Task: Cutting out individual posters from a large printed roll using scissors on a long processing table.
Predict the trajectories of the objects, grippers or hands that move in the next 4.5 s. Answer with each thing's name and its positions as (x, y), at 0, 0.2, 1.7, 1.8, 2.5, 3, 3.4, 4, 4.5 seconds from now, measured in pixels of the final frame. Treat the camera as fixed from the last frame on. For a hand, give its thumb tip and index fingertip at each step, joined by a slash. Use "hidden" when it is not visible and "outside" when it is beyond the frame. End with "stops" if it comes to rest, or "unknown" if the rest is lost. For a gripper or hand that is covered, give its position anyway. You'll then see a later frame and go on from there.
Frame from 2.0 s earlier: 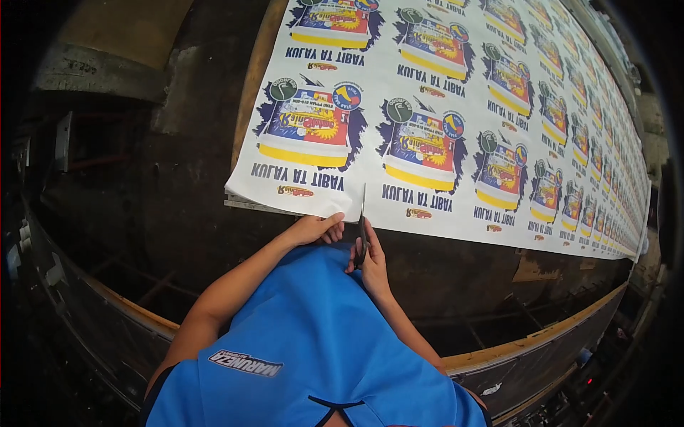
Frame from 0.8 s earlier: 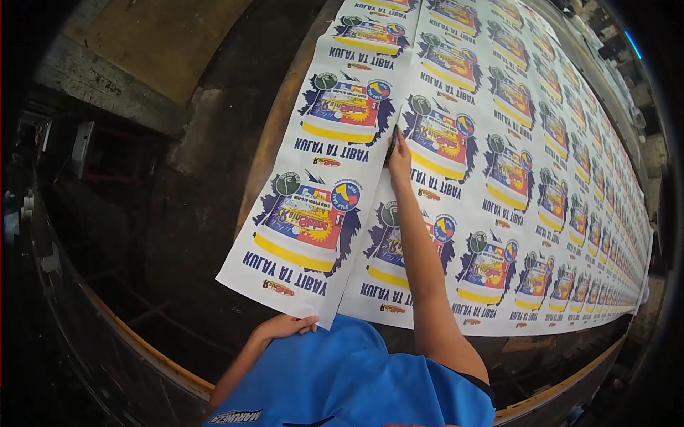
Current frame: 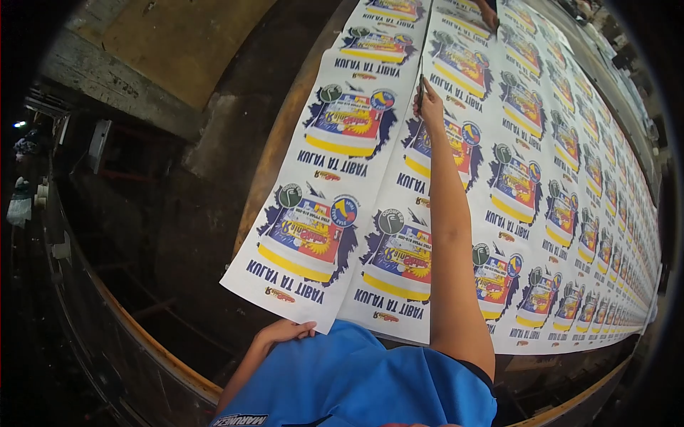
black-handled scissors: (420, 94) (443, 92) (431, 345) (437, 333) (470, 210) (487, 140) (491, 121) (512, 240) (498, 368)
printed poster strip: (339, 144) (341, 134) (343, 127) stops
printed poster strip: hidden (431, 158) (439, 175) (440, 177) (440, 181) (454, 169) (451, 174) (442, 161) (442, 161)
left hand: (315, 325)/(312, 335) (316, 313)/(318, 320) (409, 334)/(407, 335) (409, 336)/(407, 337) (396, 353)/(393, 357) (392, 359)/(390, 359) (393, 360)/(391, 362) (396, 339)/(394, 341) (470, 345)/(470, 343)
right hand: (423, 91)/(424, 79) (446, 96)/(444, 80) (430, 349)/(438, 331) (438, 336)/(444, 317) (479, 206)/(480, 192) (490, 132)/(489, 125) (492, 116)/(492, 107) (513, 242)/(509, 229) (499, 375)/(499, 360)

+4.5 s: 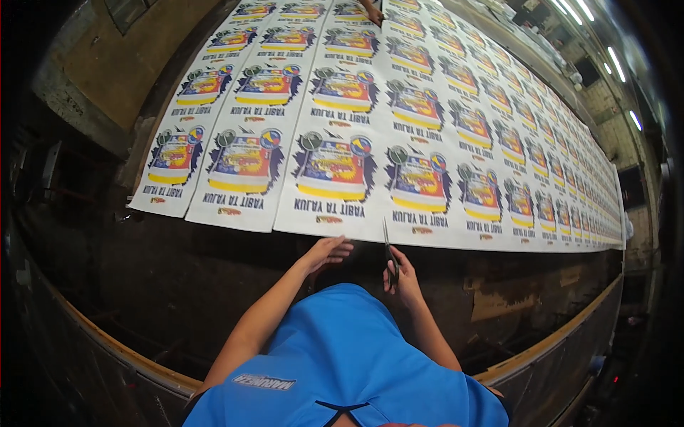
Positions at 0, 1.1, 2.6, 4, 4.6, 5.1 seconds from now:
black-handled scissors: (390, 256) (386, 208) (381, 65) (472, 275) (460, 236) (465, 233)
printed poster strip: (342, 96) (344, 110) (348, 98) (341, 96) stops
printed poster strip: hidden hidden hidden (430, 118) (443, 125) (444, 124)
left hand: (343, 237)/(349, 243) (362, 239)/(364, 249) (354, 263)/(357, 274) (439, 237)/(439, 244) (445, 244)/(443, 253) (441, 238)/(444, 256)
right hand: (392, 261)/(391, 249) (383, 204)/(386, 194) (381, 62)/(382, 57) (477, 273)/(464, 273) (463, 234)/(457, 227) (467, 233)/(462, 223)

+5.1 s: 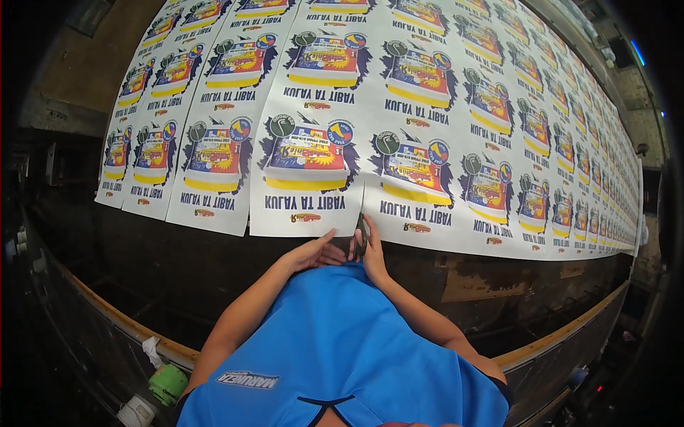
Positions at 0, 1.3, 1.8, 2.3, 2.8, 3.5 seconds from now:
black-handled scissors: (360, 230) (362, 174) (378, 87) (375, 36) (385, 18) (449, 214)
printed poster strip: (321, 85) (321, 83) (333, 69) (325, 59) (328, 61) (326, 74)
left hand: (331, 231)/(343, 249) (317, 237)/(318, 236) (315, 245)/(307, 234) (312, 253)/(305, 246) (314, 250)/(305, 243) (372, 251)/(372, 245)
right hand: (358, 231)/(364, 214) (355, 173)/(364, 159) (370, 82)/(376, 75) (372, 28)/(376, 25) (382, 14)/(382, 11) (449, 216)/(447, 202)

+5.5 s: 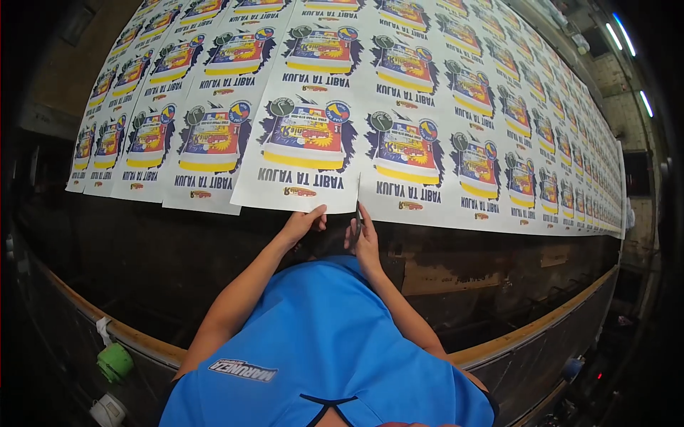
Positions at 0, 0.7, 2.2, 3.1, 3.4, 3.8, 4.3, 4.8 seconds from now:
black-handled scissors: (358, 218) (360, 176) (370, 26) (429, 122) (445, 222) (453, 243) (450, 226) (449, 155)
printed poster strip: (317, 80) (318, 73) (324, 47) stops
printed poster strip: hidden hidden hidden (407, 64) (407, 64) (410, 70) (411, 75) (415, 75)
left hand: (324, 206)/(324, 214) (326, 209)/(327, 215) (309, 230)/(309, 237) (329, 225)/(332, 228) (382, 220)/(386, 222) (416, 211)/(417, 222) (419, 213)/(419, 225) (416, 220)/(415, 232)
right hand: (355, 218)/(359, 203) (358, 177)/(364, 163) (364, 24)/(366, 19) (434, 120)/(423, 121) (448, 225)/(442, 221) (456, 250)/(446, 246) (450, 226)/(448, 212) (445, 153)/(445, 143)

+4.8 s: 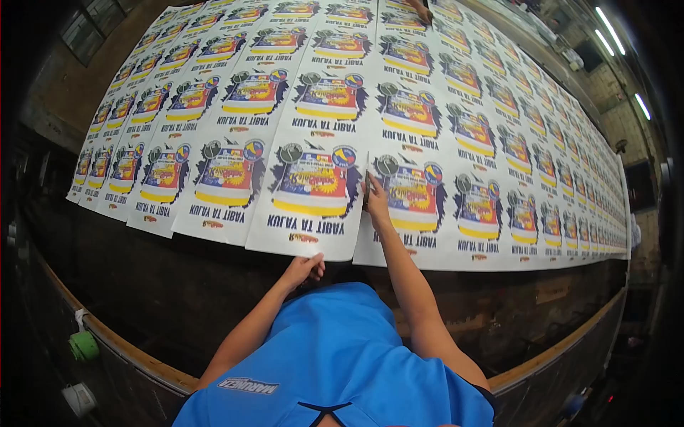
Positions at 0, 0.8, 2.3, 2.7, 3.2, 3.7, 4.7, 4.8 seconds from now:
black-handled scissors: (368, 186) (371, 88) (449, 233) (451, 301) (451, 282) (447, 212) (444, 173) (444, 170)
printed poster strip: hidden hidden (417, 115) (416, 127) (419, 135) (419, 131) (430, 119) (431, 117)
left hand: (320, 255)/(322, 268) (309, 274)/(310, 280) (356, 273)/(356, 273) (407, 251)/(408, 258) (408, 257)/(408, 264) (398, 264)/(398, 270) (394, 272)/(396, 277) (395, 271)/(396, 275)
right hand: (360, 183)/(365, 173) (363, 87)/(368, 83) (448, 236)/(448, 224) (456, 304)/(450, 291) (450, 284)/(450, 268) (446, 208)/(443, 198) (445, 178)/(446, 164) (443, 174)/(444, 159)

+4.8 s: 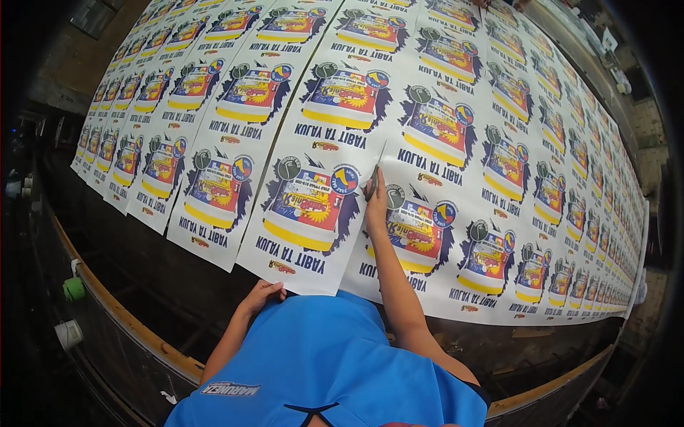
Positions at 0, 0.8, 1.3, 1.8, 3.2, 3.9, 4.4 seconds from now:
black-handled scissors: (374, 181) (403, 90) (406, 70) (403, 62) (431, 332) (444, 286) (443, 286)
printed poster strip: (340, 115) (347, 95) (345, 96) (337, 98) (337, 108) stops
left hand: (280, 286)/(285, 290) (279, 293)/(283, 302) (280, 292)/(286, 301) (284, 290)/(290, 299) (415, 298)/(412, 303) (405, 306)/(404, 313) (396, 298)/(396, 297)
right hand: (371, 187)/(379, 167) (394, 91)/(398, 81) (402, 64)/(406, 59) (404, 59)/(408, 50) (433, 337)/(430, 322) (443, 289)/(446, 271) (445, 288)/(446, 270)

